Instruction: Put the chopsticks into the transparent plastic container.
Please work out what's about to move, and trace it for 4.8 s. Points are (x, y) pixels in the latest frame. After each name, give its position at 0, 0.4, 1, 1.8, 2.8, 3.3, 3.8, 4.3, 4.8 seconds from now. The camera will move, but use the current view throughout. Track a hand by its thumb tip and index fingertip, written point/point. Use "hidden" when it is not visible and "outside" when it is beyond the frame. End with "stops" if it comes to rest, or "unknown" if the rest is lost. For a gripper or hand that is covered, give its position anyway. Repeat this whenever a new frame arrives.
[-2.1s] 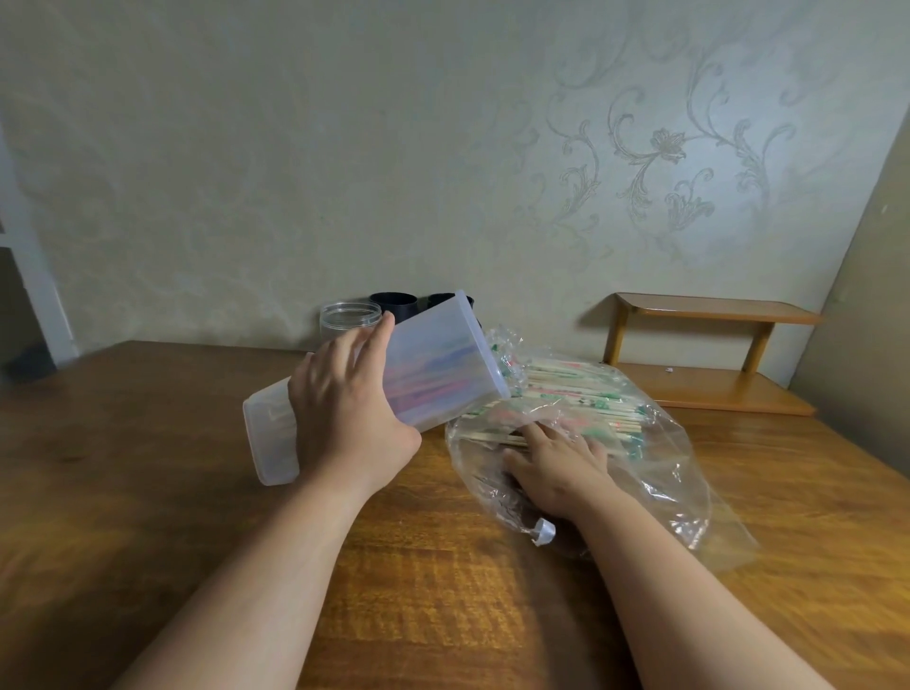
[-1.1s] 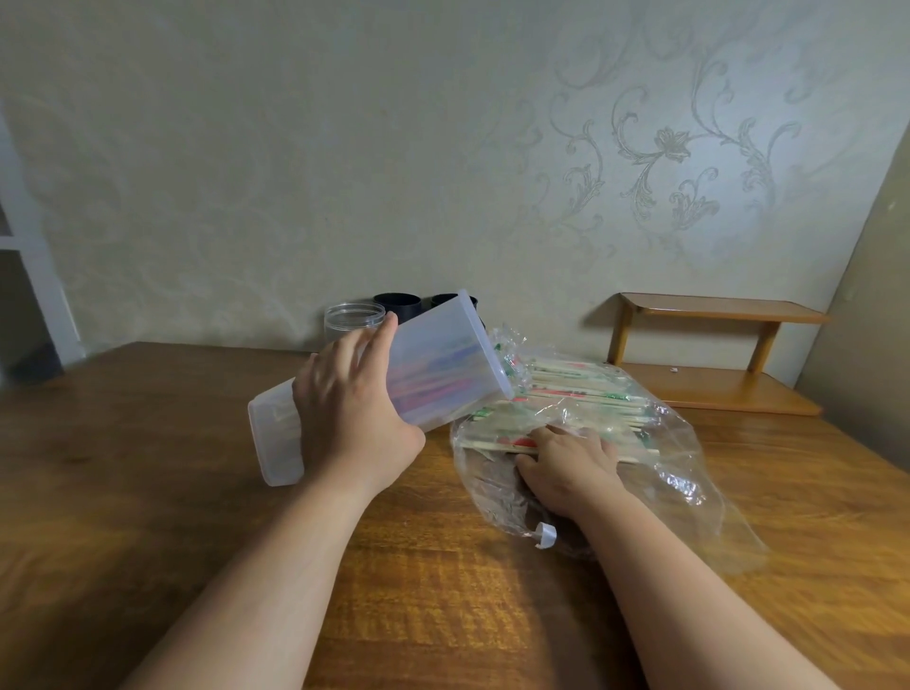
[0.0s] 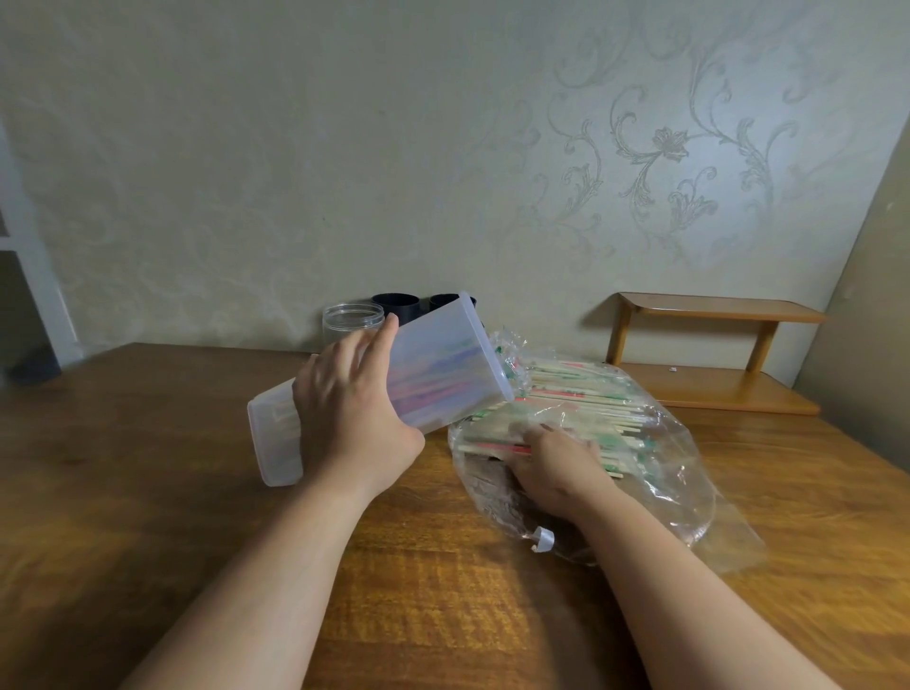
bunch of wrapped chopsticks: (552, 455) (572, 482) (585, 473) (579, 397) (621, 353) (552, 367) (464, 375) hidden hidden
left hand: (408, 424)/(384, 314) (408, 424)/(382, 313) (408, 423)/(381, 312) (423, 391)/(374, 309) (413, 426)/(395, 316) (410, 437)/(408, 327) (414, 439)/(413, 325) (415, 433)/(408, 320) (408, 425)/(383, 308)
right hand: (515, 449)/(507, 436) (513, 465)/(517, 463) (528, 456)/(524, 451) (518, 399)/(548, 413) (608, 322)/(587, 334) (536, 350)/(537, 360) (533, 356)/(526, 357) (549, 358)/(532, 320) (557, 373)/(539, 364)

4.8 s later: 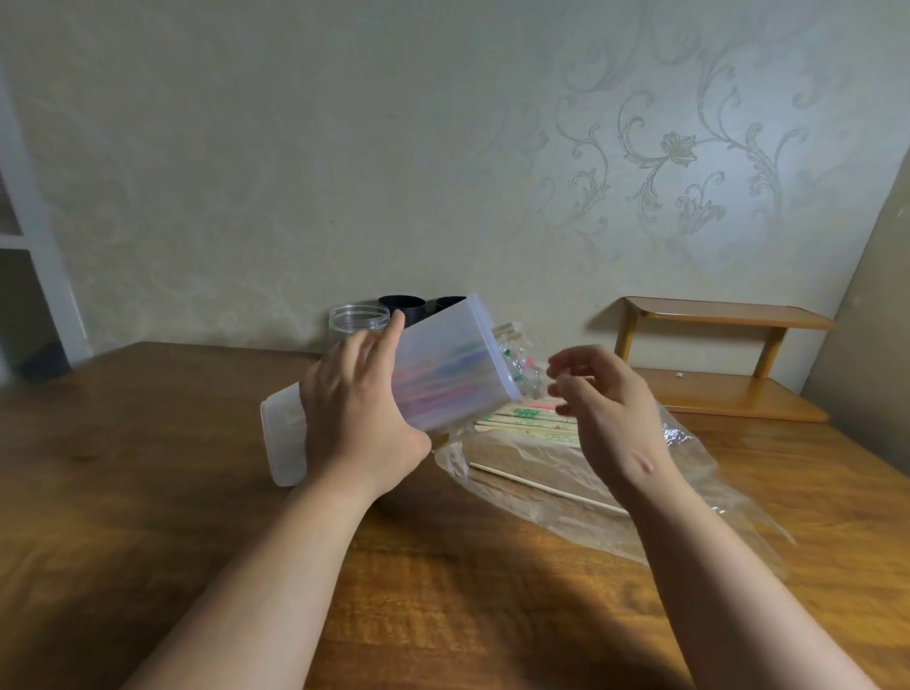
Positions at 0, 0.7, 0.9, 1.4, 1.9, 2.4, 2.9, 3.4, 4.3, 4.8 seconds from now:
translucent plastic container: (390, 393) (384, 392) (376, 387) (362, 383) (369, 387) stops
left hand: (413, 427)/(390, 310) (413, 428)/(387, 319) (404, 421)/(369, 311) (403, 410)/(346, 305) (404, 416)/(362, 310) stops
right hand: (563, 377)/(545, 368) (533, 471)/(495, 446) (522, 467)/(516, 437) (523, 449)/(525, 422) (495, 423)/(533, 403) (496, 488)/(529, 489) (539, 508)/(518, 458) (535, 506)/(524, 478) (527, 463)/(527, 453) (518, 441)/(530, 444)

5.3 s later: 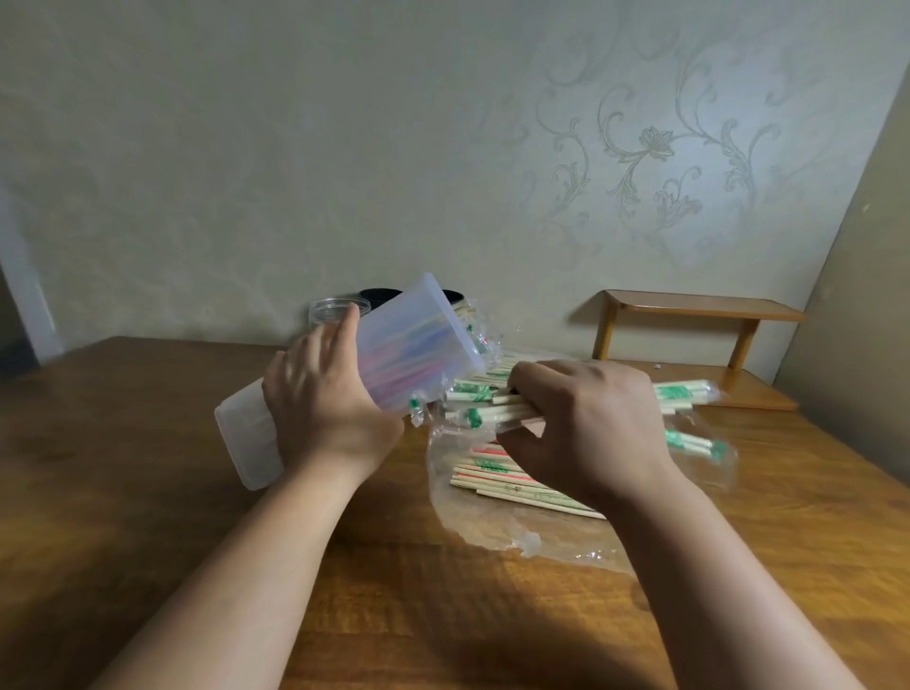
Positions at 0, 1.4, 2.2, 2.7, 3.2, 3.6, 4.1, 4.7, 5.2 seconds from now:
translucent plastic container: (350, 384) (364, 394) (389, 400) (386, 400) (387, 401) (385, 400) (368, 390) stops
bunch of wrapped chopsticks: (576, 408) (638, 376) (536, 378) (475, 381) (437, 385) hidden hidden hidden hidden
left hand: (395, 393)/(345, 300) (389, 424)/(378, 318) (402, 441)/(412, 333) (401, 440)/(410, 332) (401, 442)/(411, 334) (400, 436)/(404, 330) (395, 425)/(379, 316) stops
right hand: (512, 417)/(537, 415) (628, 319)/(586, 353) (519, 351)/(519, 365) (558, 344)/(545, 351) (526, 360)/(519, 333) (526, 357)/(509, 338) (526, 442)/(522, 468) (526, 493)/(492, 458) (522, 488)/(508, 484)

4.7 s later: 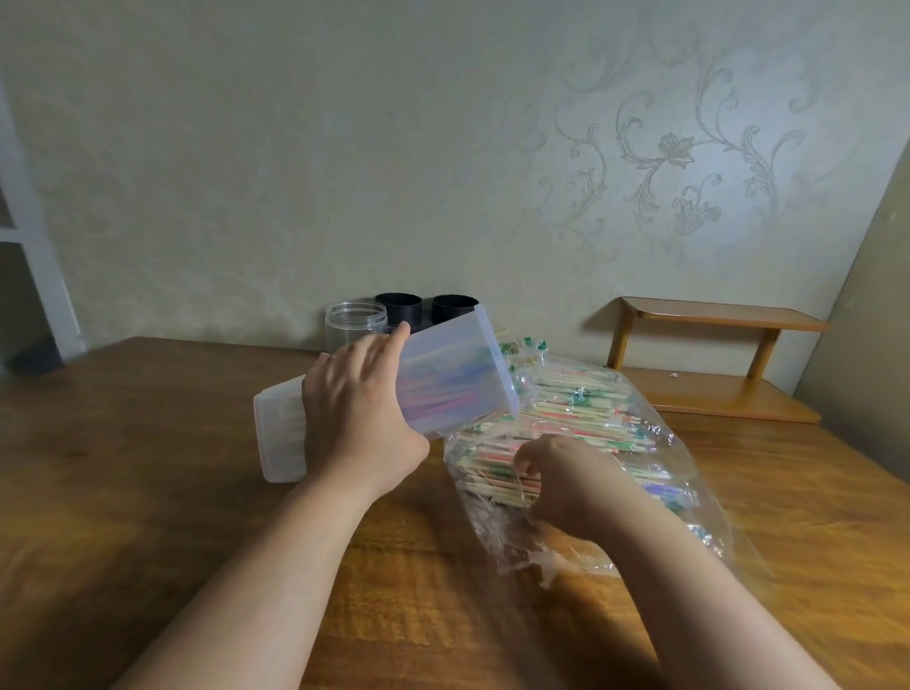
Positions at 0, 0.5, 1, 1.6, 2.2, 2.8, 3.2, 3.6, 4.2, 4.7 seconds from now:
bunch of wrapped chopsticks: hidden hidden hidden hidden (583, 505) (613, 493) (592, 430) (607, 399) (641, 381) (570, 379)
left hand: (412, 432)/(399, 324) (412, 431)/(399, 322) (413, 431)/(400, 322) (412, 433)/(401, 325) (413, 433)/(400, 325) (411, 430)/(395, 321) (419, 424)/(395, 321) (398, 424)/(399, 319) (413, 435)/(414, 326) (415, 440)/(425, 334)
right hand: (541, 502)/(507, 465) (537, 496)/(523, 492) (535, 501)/(521, 493) (539, 499)/(528, 494) (539, 510)/(539, 514) (536, 452)/(536, 457) (520, 437)/(550, 436) (582, 346)/(594, 384) (633, 325)/(593, 351) (584, 358)/(559, 368)

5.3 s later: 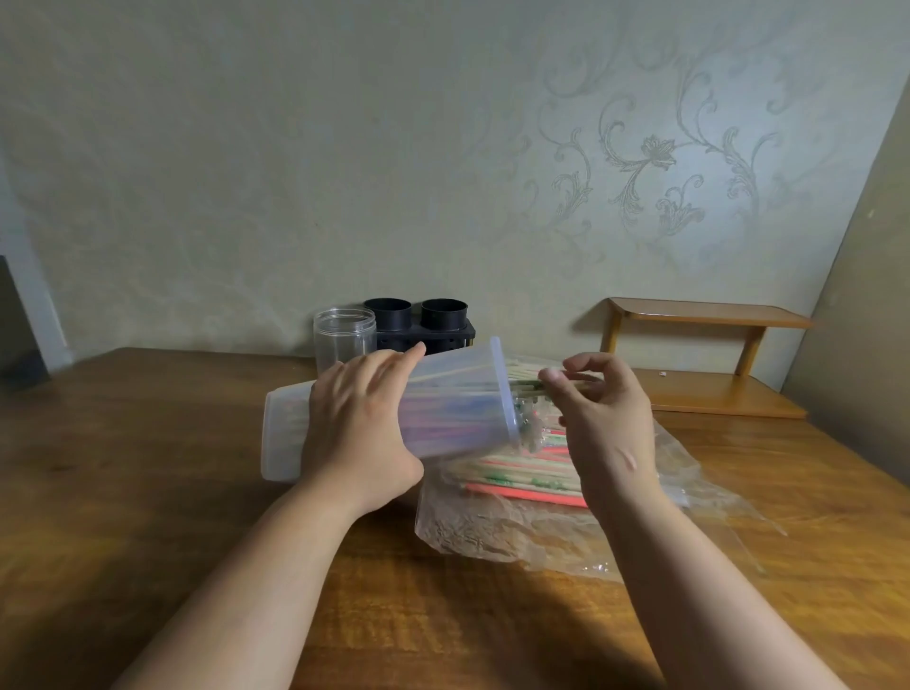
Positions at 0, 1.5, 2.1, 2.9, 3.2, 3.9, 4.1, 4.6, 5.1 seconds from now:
translucent plastic container: (391, 411) (380, 400) stops
bunch of wrapped chopsticks with red pair: hidden hidden hidden hidden hidden hidden hidden (571, 497) (596, 456)
left hand: (404, 451)/(415, 344) (406, 441)/(389, 331) (406, 439)/(389, 328) (408, 438)/(389, 329) (408, 438)/(389, 329) (409, 440)/(390, 329) (406, 441)/(389, 328) (406, 440)/(389, 327) (403, 438)/(382, 324)
right hand: (550, 366)/(565, 365) (528, 479)/(524, 489) (514, 493)/(485, 429) (518, 487)/(500, 476) (528, 492)/(508, 476) (531, 499)/(527, 503) (517, 500)/(522, 499) (514, 486)/(517, 486) (507, 445)/(532, 445)

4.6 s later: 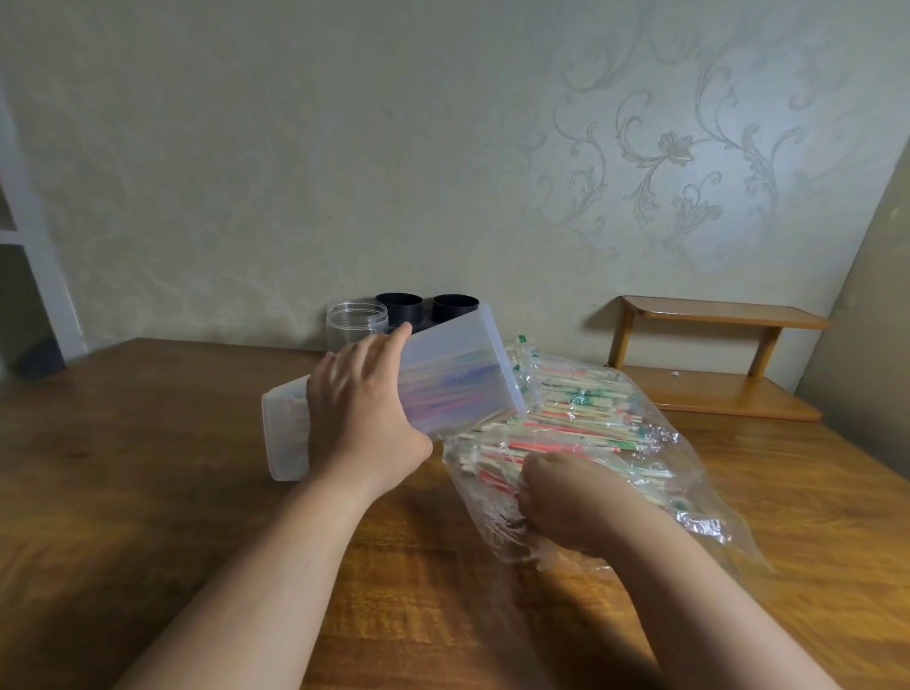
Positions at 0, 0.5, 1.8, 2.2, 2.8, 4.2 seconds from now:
translucent plastic container: (392, 394) (388, 394) (391, 395) (389, 397) (411, 408) (404, 403)
bunch of wrapped chopsticks with red pair: (583, 495) (611, 454) (593, 388) (600, 383) (565, 381) (448, 390)
left hand: (419, 434)/(404, 322) (416, 432)/(397, 318) (421, 425)/(406, 322) (410, 430)/(405, 325) (426, 448)/(437, 340) (419, 440)/(427, 334)
right hand: (526, 483)/(528, 483) (521, 441)/(546, 441) (560, 355)/(563, 346) (587, 342)/(549, 362) (548, 351)/(553, 361) (575, 359)/(560, 328)

